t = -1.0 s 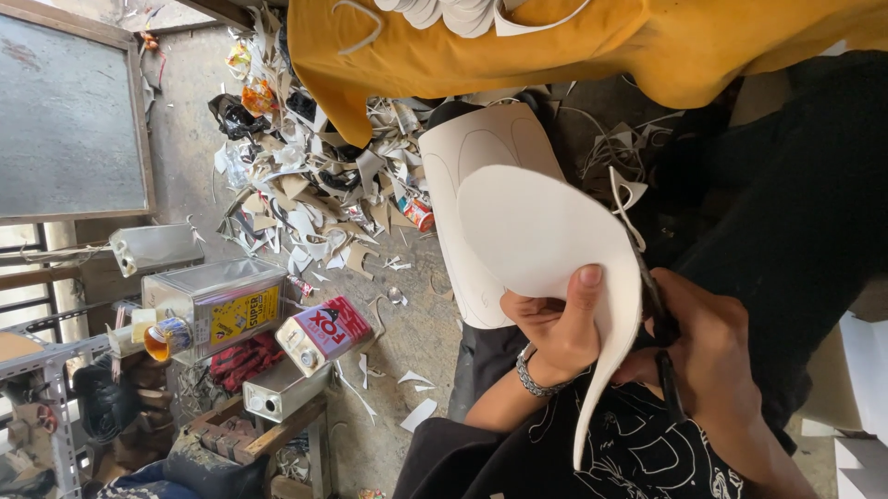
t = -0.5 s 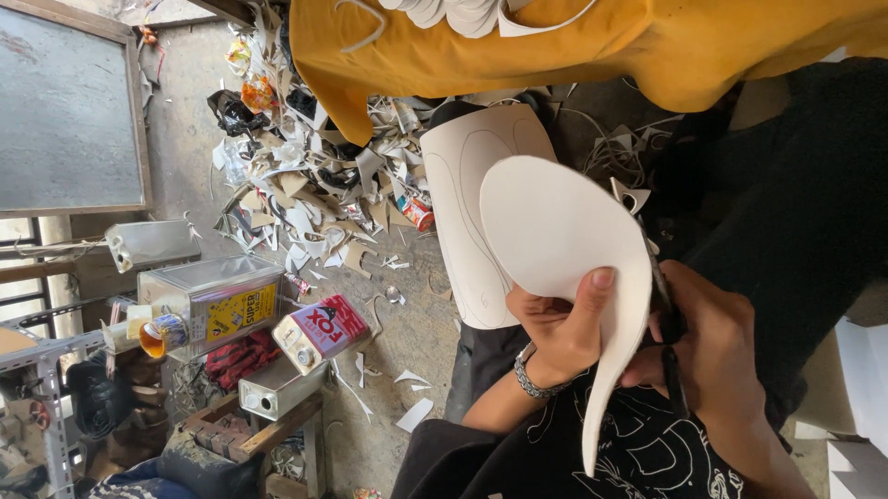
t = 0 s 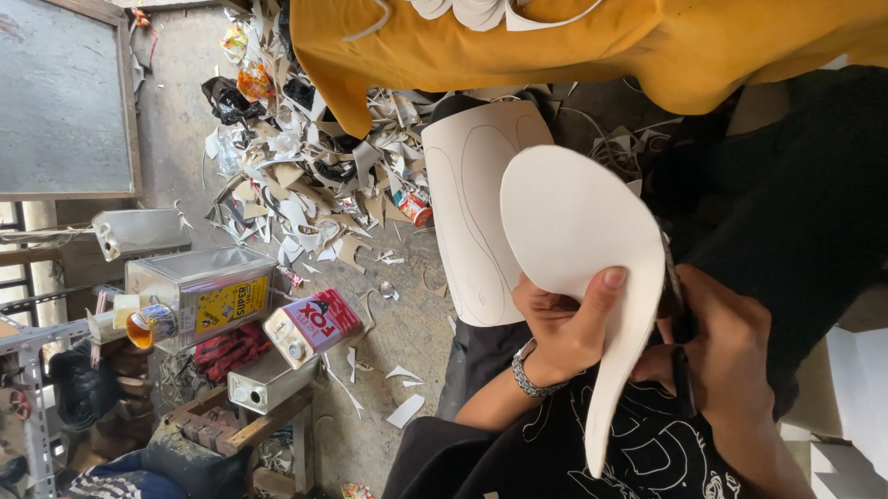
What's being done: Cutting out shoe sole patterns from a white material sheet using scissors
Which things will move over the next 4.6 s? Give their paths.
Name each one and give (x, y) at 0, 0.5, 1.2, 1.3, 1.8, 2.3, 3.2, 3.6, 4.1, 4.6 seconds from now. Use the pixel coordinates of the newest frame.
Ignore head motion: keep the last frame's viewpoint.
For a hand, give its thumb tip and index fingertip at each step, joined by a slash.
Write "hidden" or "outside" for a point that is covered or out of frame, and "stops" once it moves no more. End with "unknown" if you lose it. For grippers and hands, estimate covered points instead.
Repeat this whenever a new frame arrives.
white shoe sole cutout: (599, 258) (601, 257) (565, 174) (598, 161) (676, 113) (674, 107) (677, 117) (654, 129) (592, 151) (566, 131)
black-handled scissors: (677, 313) (680, 303) (727, 152) (672, 167) (723, 143) (721, 134) (724, 138) (702, 146) (656, 162) (674, 144)
left hand: (613, 269)/(590, 309) (611, 269)/(586, 311) (560, 196)/(566, 190) (590, 176)/(603, 173) unknown
right hand: (633, 373)/(668, 318) (638, 368)/(669, 315) (658, 173)/(663, 127) (615, 182)/(645, 183) (684, 129)/(705, 158) (681, 118)/(705, 150) (681, 130)/(702, 157) (658, 141)/(681, 164) (615, 167)/(632, 182) (637, 148)/(629, 145)

